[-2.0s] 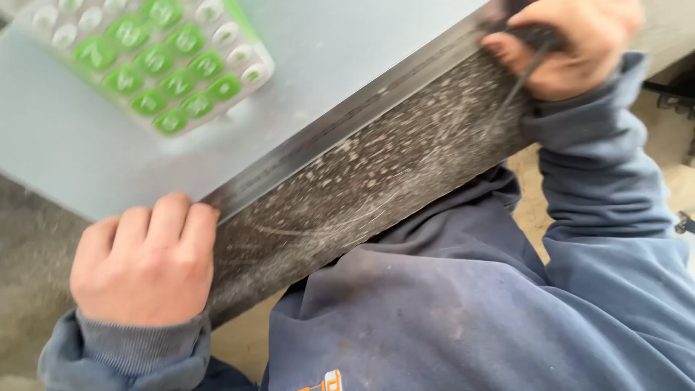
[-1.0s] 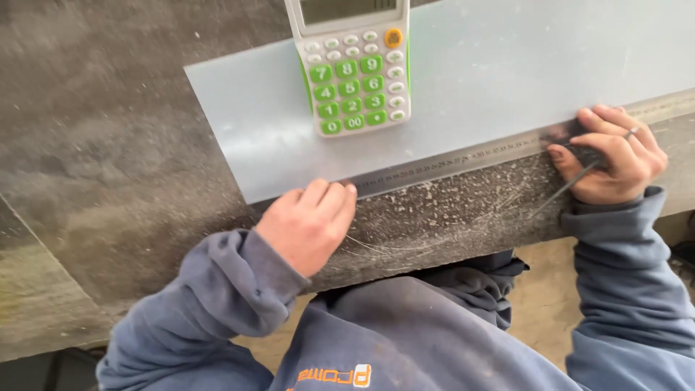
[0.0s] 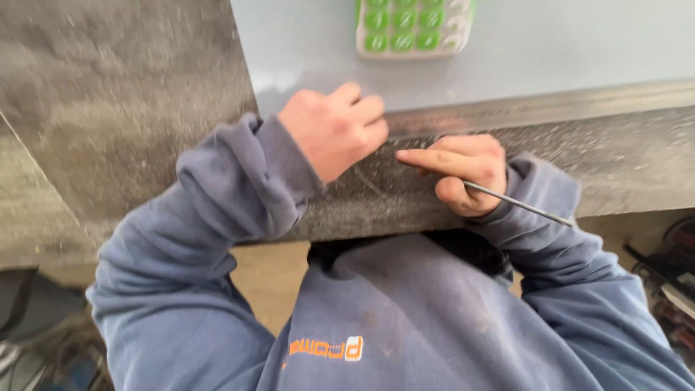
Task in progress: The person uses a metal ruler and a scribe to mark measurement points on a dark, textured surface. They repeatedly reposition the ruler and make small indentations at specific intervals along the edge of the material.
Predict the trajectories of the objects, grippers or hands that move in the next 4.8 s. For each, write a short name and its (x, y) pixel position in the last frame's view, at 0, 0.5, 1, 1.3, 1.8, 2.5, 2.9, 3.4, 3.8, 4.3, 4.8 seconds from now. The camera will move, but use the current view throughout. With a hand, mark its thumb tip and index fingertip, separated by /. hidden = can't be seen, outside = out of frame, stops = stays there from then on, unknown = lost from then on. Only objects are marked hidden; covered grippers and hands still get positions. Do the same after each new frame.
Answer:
thin metal scribe: (502, 198) (456, 186) (444, 185) (443, 183) (441, 182) (441, 183) (444, 180) stops
left hand: (360, 134)/(364, 131) (371, 130)/(395, 103) (378, 121)/(403, 94) (381, 117)/(404, 91) (382, 119)/(404, 92) (381, 117)/(404, 93) (381, 114)/(404, 87) stops
right hand: (434, 173)/(407, 151) (404, 158)/(420, 147) (398, 146)/(418, 144) (399, 144)/(417, 144) (397, 144)/(414, 144) (399, 145)/(417, 146) (398, 143)/(418, 142) stops

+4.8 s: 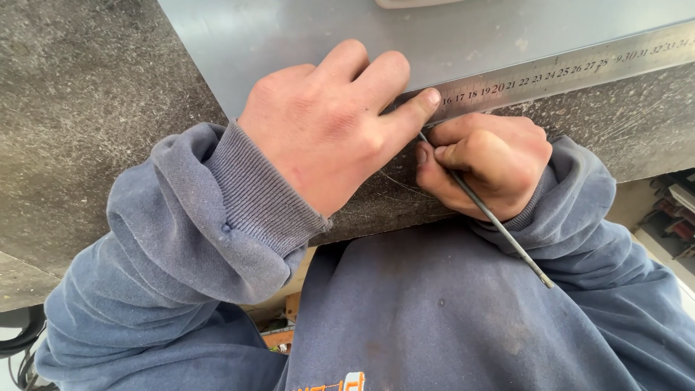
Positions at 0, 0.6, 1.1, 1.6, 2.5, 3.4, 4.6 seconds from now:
thin metal scribe: (485, 211) (481, 213) (479, 211) (525, 203) (565, 151) (570, 217) (476, 210)
left hand: (386, 130)/(424, 89) (386, 131)/(424, 91) (385, 130)/(422, 85) (370, 134)/(416, 95) (368, 147)/(417, 106) (403, 200)/(374, 147) (392, 177)/(399, 145)
right hand: (414, 151)/(448, 156) (413, 154)/(444, 160) (413, 152)/(445, 157) (447, 158)/(484, 140) (501, 99)/(521, 72) (451, 174)/(455, 159) (410, 154)/(434, 150)

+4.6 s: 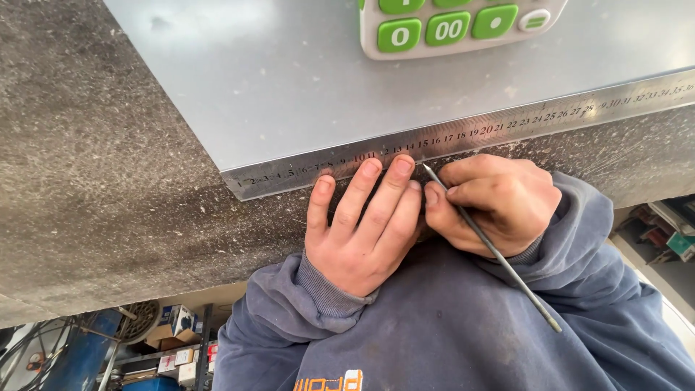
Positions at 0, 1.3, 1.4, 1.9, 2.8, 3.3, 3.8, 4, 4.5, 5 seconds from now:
thin metal scribe: (492, 248) (489, 240) (488, 241) (488, 246) (487, 238) (488, 243) (518, 241) (576, 227) (550, 149) (543, 149)
left hand: (407, 207)/(415, 178) (408, 205)/(417, 166) (407, 205)/(417, 166) (408, 206)/(415, 166) (406, 201)/(415, 160) (405, 204)/(415, 162) (413, 219)/(416, 179) (415, 225)/(414, 188) (422, 227)/(430, 192) (422, 223)/(424, 186)
right hand: (426, 187)/(451, 188) (421, 179)/(456, 186) (421, 179)/(457, 186) (423, 181)/(459, 190) (420, 178)/(458, 181) (423, 179)/(460, 190) (443, 191)/(475, 190) (485, 175)/(536, 145) (506, 125)/(544, 88) (501, 120)/(534, 89)

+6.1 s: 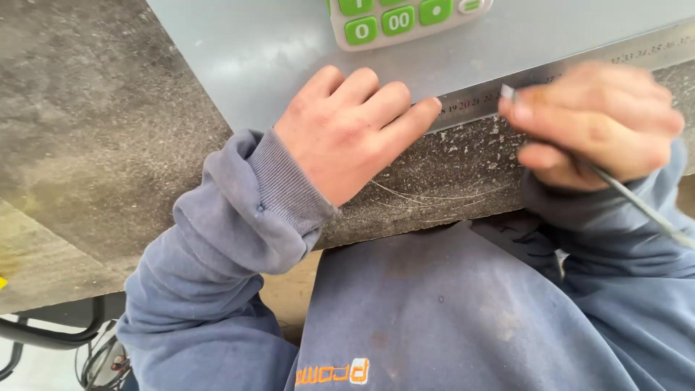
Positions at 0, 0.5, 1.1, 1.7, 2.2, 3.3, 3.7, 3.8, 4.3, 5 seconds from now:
thin metal scribe: (603, 174) (525, 190) (502, 187) (492, 184) (484, 184) (501, 182) (530, 148) (529, 145) (540, 177) (536, 194)
left hand: (395, 134)/(422, 107) (388, 121)/(414, 76) (394, 109)/(402, 79) (395, 104)/(401, 77) (392, 108)/(401, 79) (385, 112)/(403, 78) (379, 132)/(405, 94) (379, 135)/(406, 97) (387, 127)/(414, 91) (384, 110)/(414, 75)
right hand: (505, 142)/(509, 112) (449, 145)/(464, 129) (435, 139)/(453, 129) (430, 135)/(447, 126) (427, 132)/(444, 129) (433, 137)/(451, 125) (424, 116)/(452, 70) (424, 113)/(451, 73) (454, 134)/(482, 104) (465, 156)/(482, 138)

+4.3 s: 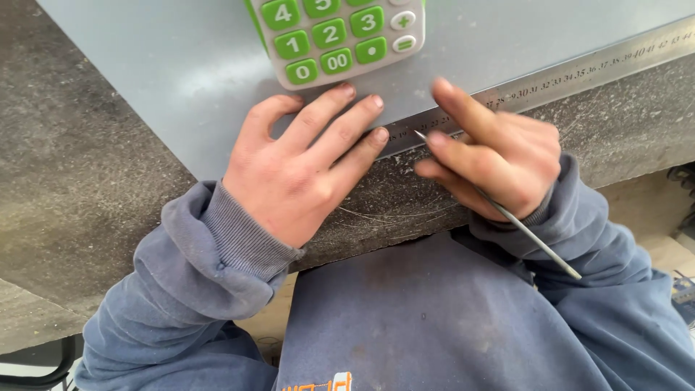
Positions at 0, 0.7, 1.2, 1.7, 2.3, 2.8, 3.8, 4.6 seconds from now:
thin metal scribe: (497, 205) (497, 215) (471, 200) (459, 196) (460, 198) (458, 198) (450, 194) (482, 203)
left hand: (349, 164)/(373, 129) (345, 149)/(370, 114) (345, 137)/(365, 104) stops
right hand: (415, 165)/(438, 139) (429, 180)/(443, 165) (411, 153)/(425, 148) (407, 148)/(417, 139) (409, 148)/(416, 138) (407, 148)/(414, 139) (406, 141)/(417, 144) (420, 158)/(431, 150)

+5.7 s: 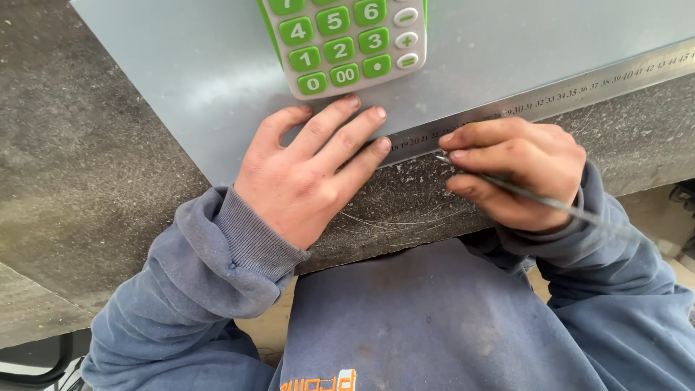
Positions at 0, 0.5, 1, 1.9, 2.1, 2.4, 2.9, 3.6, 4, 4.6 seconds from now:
thin metal scribe: (548, 201) (562, 151) (503, 210) (468, 208) (468, 207) (467, 205) (464, 202) (459, 204) (461, 204) (490, 181)
left hand: (351, 172)/(376, 137) (363, 171)/(375, 132) (364, 164)/(383, 126) (361, 153)/(379, 115) (362, 151)/(379, 115) (363, 151)/(380, 114) (362, 148)/(376, 112) (363, 147)/(373, 114) (361, 145)/(373, 114) (368, 168)/(379, 129)
right hand: (441, 175)/(459, 153) (451, 137)/(461, 123) (424, 189)/(441, 159) (409, 158)/(423, 148) (409, 158)/(424, 148) (409, 156)/(422, 146) (409, 152)/(420, 152) (408, 151)/(421, 157) (408, 152)/(423, 158) (392, 146)/(406, 116)

